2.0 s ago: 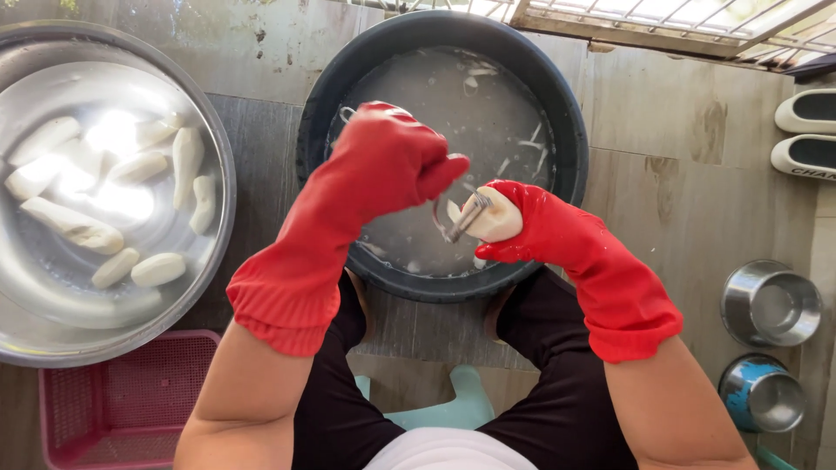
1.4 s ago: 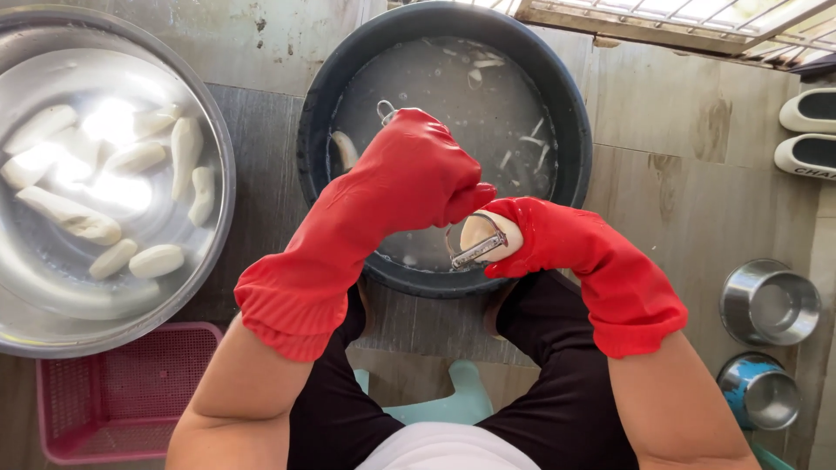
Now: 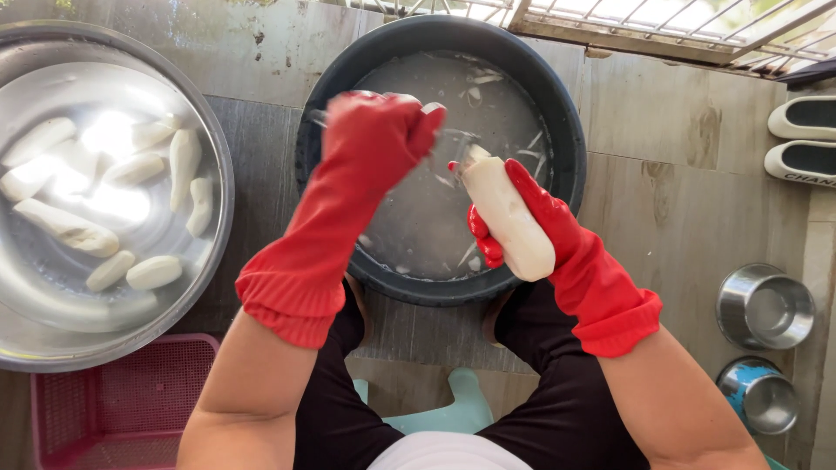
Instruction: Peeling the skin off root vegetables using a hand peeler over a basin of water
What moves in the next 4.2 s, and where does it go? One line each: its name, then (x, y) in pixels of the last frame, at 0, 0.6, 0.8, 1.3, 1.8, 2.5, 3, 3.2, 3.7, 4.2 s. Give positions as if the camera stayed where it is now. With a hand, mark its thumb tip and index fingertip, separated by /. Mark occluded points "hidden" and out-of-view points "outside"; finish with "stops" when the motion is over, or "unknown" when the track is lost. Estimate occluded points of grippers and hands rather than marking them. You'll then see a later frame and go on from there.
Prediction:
metal hand peeler: (418, 141) (454, 195) (387, 133) (397, 139) (390, 127) (468, 185) (382, 124) (414, 141) (402, 139) (416, 153)
white root vegetable: (507, 217) (504, 231) (504, 222) (501, 226) (501, 220) (506, 221) (498, 202) (498, 205) (497, 208) (492, 218)
left hand: (432, 106)/(403, 141) (470, 170)/(447, 185) (411, 110)/(386, 139) (414, 109)/(389, 142) (406, 95)/(373, 135) (485, 162)/(463, 182) (398, 89)/(370, 123) (434, 111)/(408, 135) (425, 112)/(393, 138) (433, 117)/(396, 146)
right hand: (518, 164)/(455, 178) (516, 185)/(471, 230) (512, 172)/(469, 226) (502, 174)/(459, 178) (508, 168)/(471, 198) (514, 177)/(481, 206) (525, 176)/(482, 202) (515, 180)/(475, 210) (505, 180)/(477, 218) (486, 189)/(462, 193)

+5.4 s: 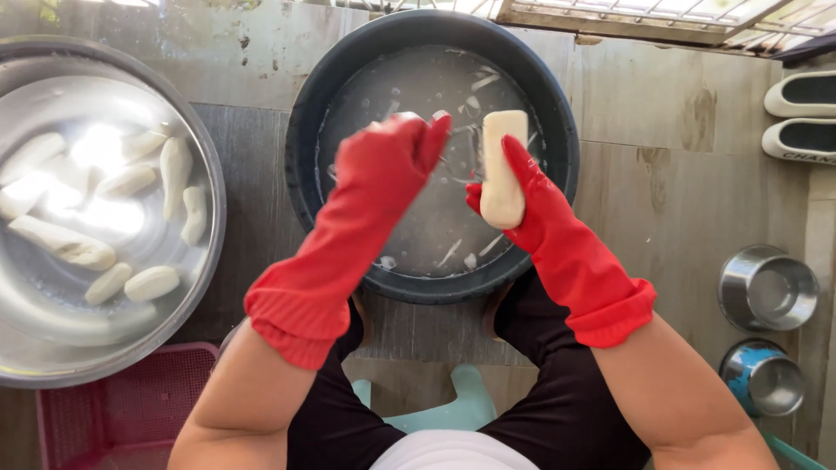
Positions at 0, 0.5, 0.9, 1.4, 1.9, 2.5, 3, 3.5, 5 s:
metal hand peeler: (428, 157) (451, 181) (470, 182) (418, 161) (417, 163) (446, 177) (456, 174) (455, 182) (413, 161)
white root vegetable: (504, 170) (549, 145) (540, 153) (550, 168) (544, 169) (530, 175) (542, 167) (534, 175) (458, 157)
left hand: (443, 125)/(413, 153) (445, 174)/(432, 182) (470, 156)/(453, 170) (430, 138)/(408, 154) (434, 140)/(412, 158) (454, 143)/(429, 167) (462, 148)/(435, 165) (471, 153)/(437, 180) (453, 164)/(463, 154)
right hand: (516, 149)/(485, 156) (572, 123)/(548, 116) (565, 136)/(532, 129) (575, 135)/(547, 144) (565, 157)/(541, 148) (553, 159)/(529, 154) (557, 160)/(536, 148) (548, 165)/(521, 142) (490, 140)/(486, 141)

